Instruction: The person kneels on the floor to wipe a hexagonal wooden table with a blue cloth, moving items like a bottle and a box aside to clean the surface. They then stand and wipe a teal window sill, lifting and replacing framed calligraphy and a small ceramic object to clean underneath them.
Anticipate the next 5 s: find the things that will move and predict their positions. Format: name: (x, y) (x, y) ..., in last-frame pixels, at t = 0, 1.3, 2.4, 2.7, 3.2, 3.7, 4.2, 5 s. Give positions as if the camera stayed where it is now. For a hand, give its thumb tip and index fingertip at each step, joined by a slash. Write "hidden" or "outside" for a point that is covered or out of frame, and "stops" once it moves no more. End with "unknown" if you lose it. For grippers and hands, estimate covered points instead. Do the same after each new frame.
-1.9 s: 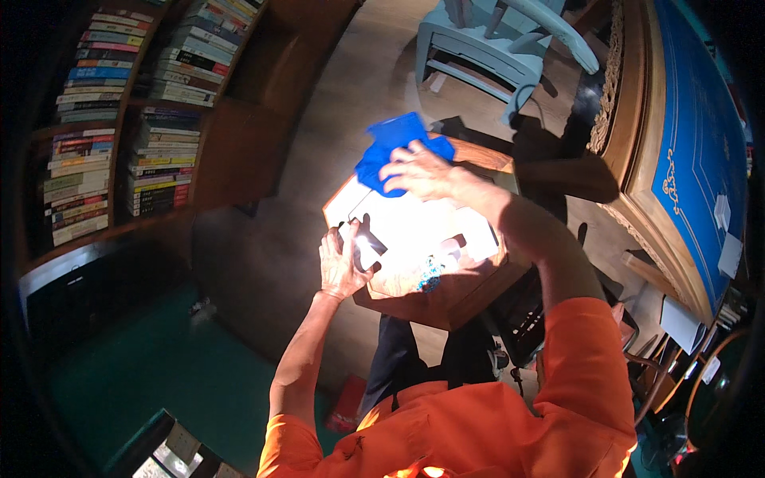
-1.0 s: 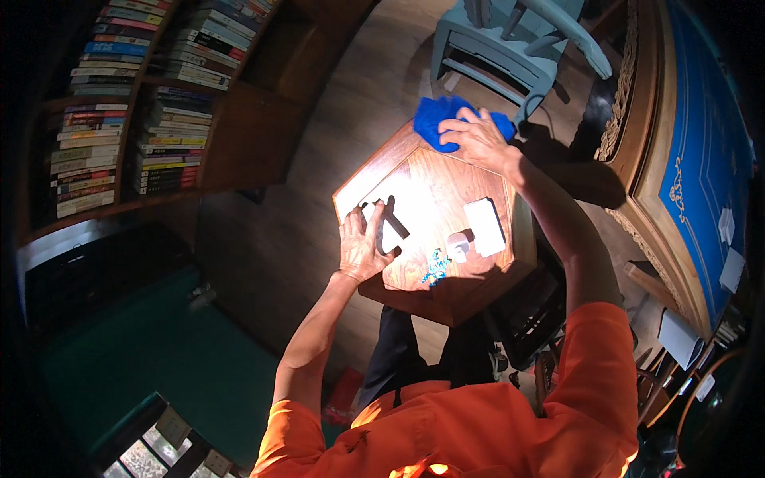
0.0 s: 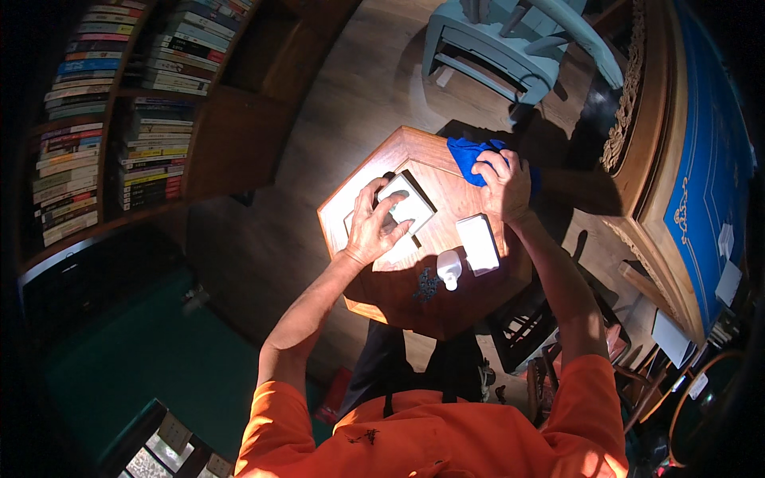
blue cloth: (476, 158) (477, 158) (477, 158) (477, 159) (466, 156) (398, 147) (500, 168) (527, 278)
small dark-sided box with white top: (403, 206) (397, 234) stops
left hand: (409, 224)/(402, 198) (393, 170)/(382, 170) (395, 168)/(382, 171) (381, 182)/(371, 182) (386, 230)/(377, 201) (397, 253)/(385, 216) (458, 239)/(488, 213) (406, 257)/(404, 199)
right hand: (491, 180)/(480, 171) (488, 178)/(481, 167) (490, 181)/(480, 168) (487, 184)/(478, 171) (477, 178)/(468, 170) (408, 174)/(392, 178) (504, 207)/(495, 196) (525, 298)/(534, 279)

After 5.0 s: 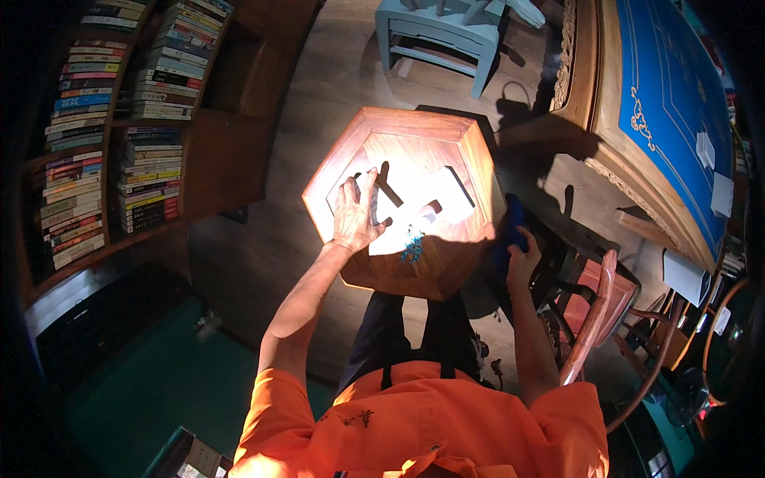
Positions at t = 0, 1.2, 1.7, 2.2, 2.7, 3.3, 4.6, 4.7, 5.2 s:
blue cloth: (510, 227) (499, 253) (517, 246) (498, 222) (497, 218) stops
small dark-sided box with white top: (373, 198) (373, 198) (373, 198) (373, 198) (373, 198) (373, 198) (361, 201) stops
small white plastic bottle: (424, 217) (424, 217) (424, 217) (422, 213) (400, 171) stops
left hand: (387, 224)/(373, 168) (389, 237)/(401, 183) (391, 239)/(394, 184) (425, 223)/(420, 203) (404, 179)/(399, 161) (370, 269)/(359, 257) (359, 228)/(359, 175) (355, 229)/(361, 177) (352, 228)/(367, 179)
right hand: (513, 247)/(518, 227) (499, 265)/(504, 244) (524, 258)/(535, 232) (489, 256)/(496, 232) (490, 254)/(490, 234) (483, 252)/(486, 232) (471, 250)/(481, 230) stops

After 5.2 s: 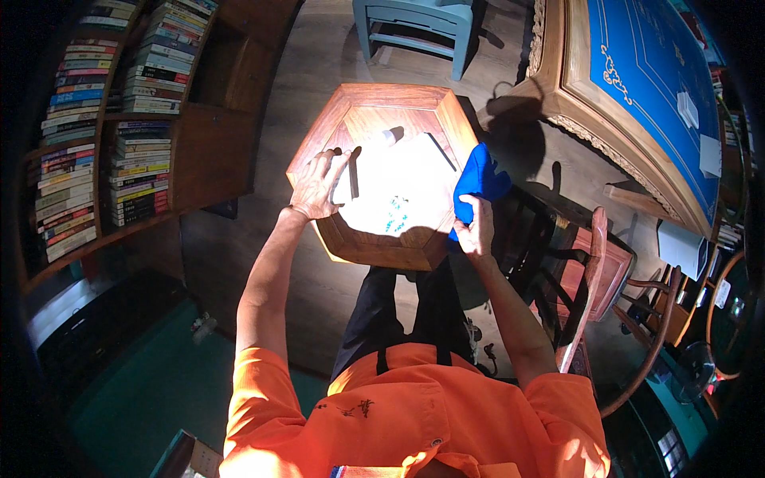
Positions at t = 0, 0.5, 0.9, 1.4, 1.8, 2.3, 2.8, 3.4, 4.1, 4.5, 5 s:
blue cloth: (479, 179) (479, 180) (476, 179) (476, 180) (488, 198) (486, 227) (484, 233) (486, 231) (489, 229) (493, 158) (473, 147)
flat white rectangular box: (432, 157) (432, 157) (432, 157) (432, 157) (432, 157) (426, 154) (417, 157) (420, 155) (416, 157) (421, 162) (421, 162)
left hand: (337, 203)/(348, 152) (343, 188)/(364, 140) (349, 199)/(339, 148) (398, 281)/(399, 271) (410, 229)/(392, 209) (441, 168)/(388, 150) (433, 169)/(384, 148) (428, 177)/(394, 136) (428, 164)/(391, 150) (410, 235)/(395, 219) (388, 277)/(389, 268)
right hand: (460, 220)/(465, 197) (460, 220)/(465, 198) (459, 221)/(463, 198) (462, 223)/(463, 200) (493, 210)/(494, 190) (492, 240)/(495, 221) (489, 245)/(492, 223) (490, 243)/(492, 224) (493, 239)/(495, 219) (499, 163)/(492, 138) (479, 187)/(474, 162)

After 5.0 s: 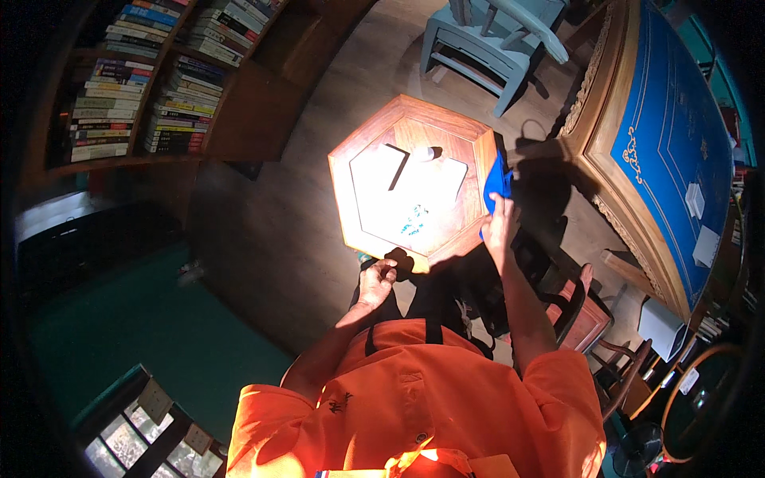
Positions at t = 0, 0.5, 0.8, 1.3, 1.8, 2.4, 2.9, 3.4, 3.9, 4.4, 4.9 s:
blue cloth: (497, 182) (428, 262) (297, 232) (255, 219) (221, 208) (178, 275) (165, 318) (182, 309) (175, 328) (160, 330) (119, 368)
left hand: (391, 272)/(394, 264) (325, 287)/(330, 281) (275, 296)/(278, 291) (266, 259)/(270, 256) (219, 239)/(222, 233) (180, 278)/(181, 265) (166, 328)/(165, 318) (164, 339)/(169, 337) (159, 394)/(166, 397) stops
right hand: (492, 218)/(494, 195) (393, 256)/(408, 242) (306, 232)/(304, 215) (269, 252)/(270, 244) (220, 210)/(212, 207) (164, 281)/(166, 282) (157, 312)/(158, 313) (176, 309)/(182, 310) (168, 325)/(172, 324) (153, 331)/(154, 324) (117, 367)/(109, 363)

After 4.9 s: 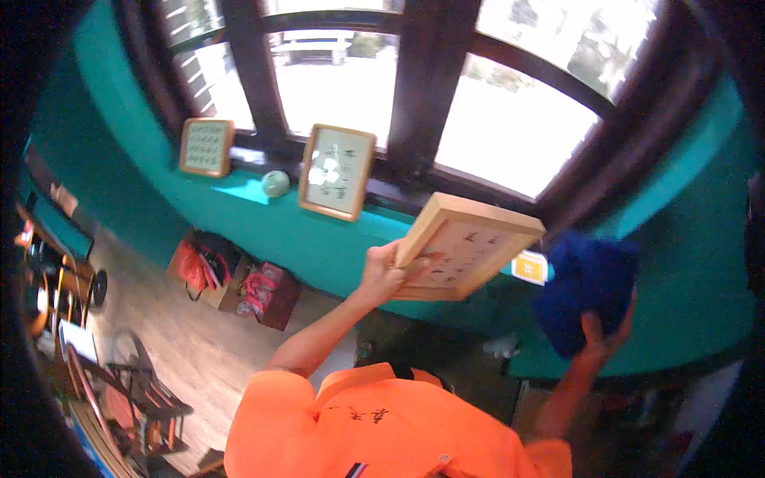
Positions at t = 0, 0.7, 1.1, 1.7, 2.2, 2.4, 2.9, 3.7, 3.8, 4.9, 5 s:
blue cloth: (583, 287) (497, 213) (431, 205) (400, 209) (399, 208) (414, 209) (400, 209) (550, 196) (560, 200) (521, 374) (516, 375)
large wood-framed calligraphy: (464, 251) (368, 281) (357, 288) (365, 297) (365, 300) (370, 302) (375, 304) (399, 271) (401, 265) (491, 204) (493, 203)
left hand: (429, 258)/(423, 248) (327, 301)/(322, 296) (319, 309)/(316, 308) (330, 315)/(326, 312) (332, 319)/(330, 313) (335, 322)/(332, 316) (338, 323)/(336, 320) (360, 289)/(355, 290) (361, 280)/(356, 283) (466, 191)/(457, 197) (468, 194)/(457, 199)
right hand: (582, 313)/(622, 279) (509, 219)/(512, 187) (446, 210)/(443, 194) (417, 217)/(412, 193) (416, 213)/(413, 192) (434, 215)/(432, 197) (417, 212)/(413, 192) (561, 207)/(568, 183) (572, 214)/(582, 190) (536, 379)/(536, 354) (534, 380)/(533, 354)

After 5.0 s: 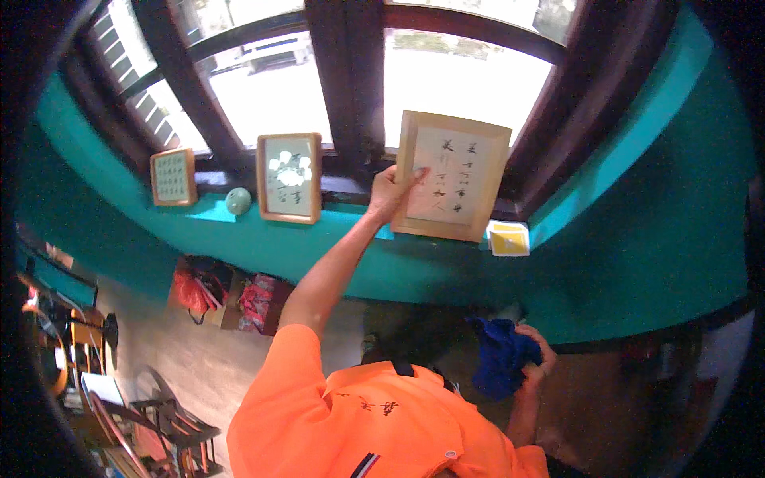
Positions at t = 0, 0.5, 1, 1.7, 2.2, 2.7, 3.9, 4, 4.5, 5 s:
blue cloth: (503, 356) (476, 347) (399, 342) (369, 251) (298, 178) (304, 181) (388, 305) (389, 315) (393, 324) (391, 328)
medium rounded-frame calligraphy: (289, 178) (289, 178) (304, 177) (242, 259) (229, 289) (239, 289) (298, 191) (308, 188) (321, 177) (317, 178)
left hand: (425, 172)/(416, 178) (295, 188)/(282, 180) (270, 147)/(275, 154) (210, 219)/(228, 222) (194, 267)/(210, 265) (209, 266)/(221, 268) (268, 154)/(281, 162) (280, 150)/(293, 159) (295, 139)/(306, 149) (291, 139)/(302, 150)
right hand: (522, 361)/(521, 332) (495, 341)/(484, 322) (418, 344)/(411, 320) (377, 256)/(386, 228) (294, 185)/(293, 166) (301, 186)/(300, 179) (397, 297)/(404, 278) (401, 308)/(406, 289) (401, 317)/(407, 300) (401, 322)/(404, 304)

